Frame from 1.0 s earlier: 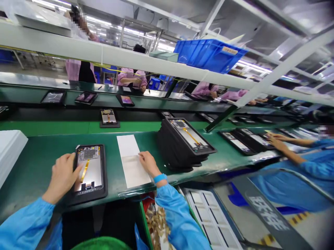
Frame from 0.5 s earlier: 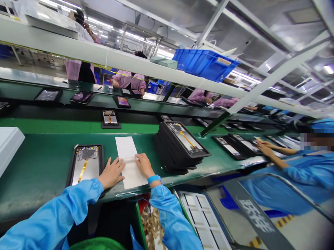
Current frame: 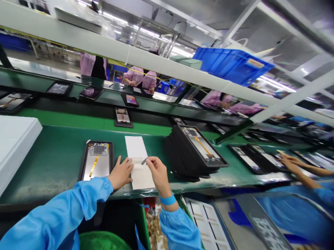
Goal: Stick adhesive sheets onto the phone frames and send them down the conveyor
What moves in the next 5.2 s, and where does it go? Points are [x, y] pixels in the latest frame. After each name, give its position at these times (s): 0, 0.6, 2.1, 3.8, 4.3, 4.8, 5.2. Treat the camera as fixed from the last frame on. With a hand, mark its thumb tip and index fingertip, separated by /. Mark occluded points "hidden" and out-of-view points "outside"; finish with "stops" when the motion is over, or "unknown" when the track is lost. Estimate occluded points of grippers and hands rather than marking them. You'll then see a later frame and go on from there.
small gray adhesive strip: [144, 161] [99, 153] [101, 151] [104, 156] [104, 156] hidden hidden
left hand: [134, 181]/[137, 167] [106, 181]/[107, 166] [100, 169]/[102, 159] unknown
right hand: [148, 161]/[147, 162] [101, 150]/[102, 151] [100, 150]/[100, 148] [93, 199]/[98, 186] [123, 208]/[125, 206] [125, 214]/[124, 217] [131, 205]/[129, 201]

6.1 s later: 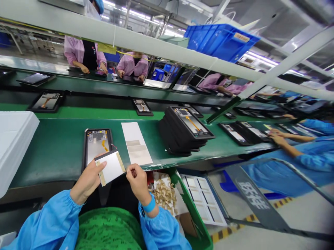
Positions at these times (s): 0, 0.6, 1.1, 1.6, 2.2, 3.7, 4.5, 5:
flat white battery with adhesive edges: [111, 167] [111, 168] [111, 168] [110, 173] [109, 169] [126, 173] [137, 190] [130, 183]
left hand: [108, 160]/[107, 151] [110, 161]/[108, 151] [110, 163]/[108, 152] [110, 166]/[110, 156] [107, 163]/[108, 157] [123, 162]/[126, 158] [131, 170]/[137, 170] [130, 177]/[131, 169]
right hand: [130, 170]/[129, 172] [128, 172]/[125, 174] [134, 166]/[132, 167] [123, 178]/[122, 179] [126, 181]/[122, 181] [136, 191]/[132, 186] [159, 183]/[155, 186] [148, 178]/[144, 171]

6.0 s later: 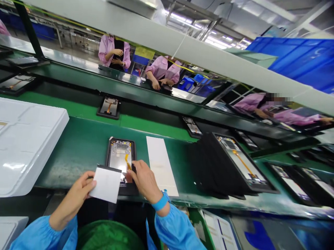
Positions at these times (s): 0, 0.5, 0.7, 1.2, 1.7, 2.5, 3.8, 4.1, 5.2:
black phone frame with orange flex cable: [121, 164] [121, 164] [121, 164] [121, 164] [121, 164] [121, 164] [121, 164] [121, 166] [123, 110]
black phone frame with orange flex cable: [109, 107] [109, 107] [109, 107] [109, 107] [109, 107] [109, 107] [109, 107] [109, 107] [141, 113]
flat white battery with adhesive edges: [106, 184] [121, 169] [125, 166] [127, 169] [127, 168] [126, 168] [124, 169] [124, 170] [122, 111]
left hand: [99, 180]/[101, 176] [113, 168]/[111, 161] [119, 165]/[115, 158] [120, 168]/[114, 161] [119, 168]/[114, 161] [118, 168]/[114, 161] [112, 166]/[108, 160] [112, 167]/[107, 156] [140, 115]/[132, 113]
right hand: [129, 171]/[129, 165] [137, 157]/[134, 158] [138, 156]/[137, 153] [144, 161]/[141, 159] [140, 165]/[138, 163] [131, 171]/[130, 167] [129, 172]/[130, 163] [132, 173]/[134, 160] unknown

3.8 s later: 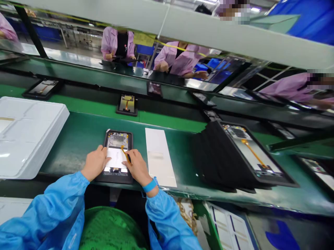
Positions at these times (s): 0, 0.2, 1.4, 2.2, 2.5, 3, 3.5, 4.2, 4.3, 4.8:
black phone frame with orange flex cable: [117, 156] [117, 157] [117, 102] stops
black phone frame with orange flex cable: [127, 104] [127, 104] [141, 104] [128, 137] [122, 154] stops
flat white battery with adhesive edges: [116, 158] [117, 159] [116, 103] stops
small gray adhesive strip: hidden hidden hidden [158, 157] [158, 157] [158, 157] [166, 158] [126, 145] [123, 145] [123, 143]
left hand: [109, 157]/[106, 152] [109, 158]/[105, 148] [139, 107]/[131, 106] unknown

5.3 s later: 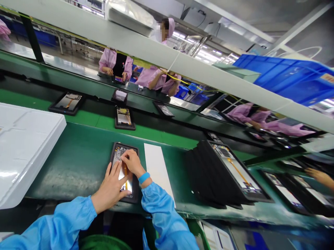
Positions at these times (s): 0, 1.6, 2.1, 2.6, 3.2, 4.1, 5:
flat white battery with adhesive edges: hidden outside [40, 185] [118, 197] [140, 223] [139, 214] [146, 216]
left hand: [129, 192]/[131, 174] outside [26, 176]/[29, 164] [120, 185]/[117, 179] [152, 223]/[152, 203] [148, 209]/[144, 193] [148, 203]/[147, 189]
right hand: [122, 157]/[122, 159] [124, 176]/[124, 169] [110, 206]/[105, 201] [139, 215]/[132, 208] [160, 222]/[157, 225] [155, 234]/[151, 230] [170, 249]/[162, 239]

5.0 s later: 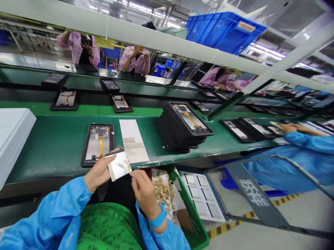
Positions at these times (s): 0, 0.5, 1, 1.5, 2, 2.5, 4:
flat white battery with adhesive edges: [118, 165] [117, 165] [121, 174] [120, 165] [94, 171] [76, 158] [100, 146]
left hand: [118, 155]/[120, 149] [117, 154]/[119, 148] [113, 155]/[129, 161] [109, 155]/[118, 152] [83, 164]/[86, 161] [69, 152]/[70, 155] [97, 140]/[95, 139]
right hand: [137, 178]/[131, 174] [116, 183]/[113, 183] [164, 183]/[163, 184] [124, 182]/[122, 166] [103, 166]/[101, 161] [102, 140]/[104, 141] [112, 141]/[109, 140]

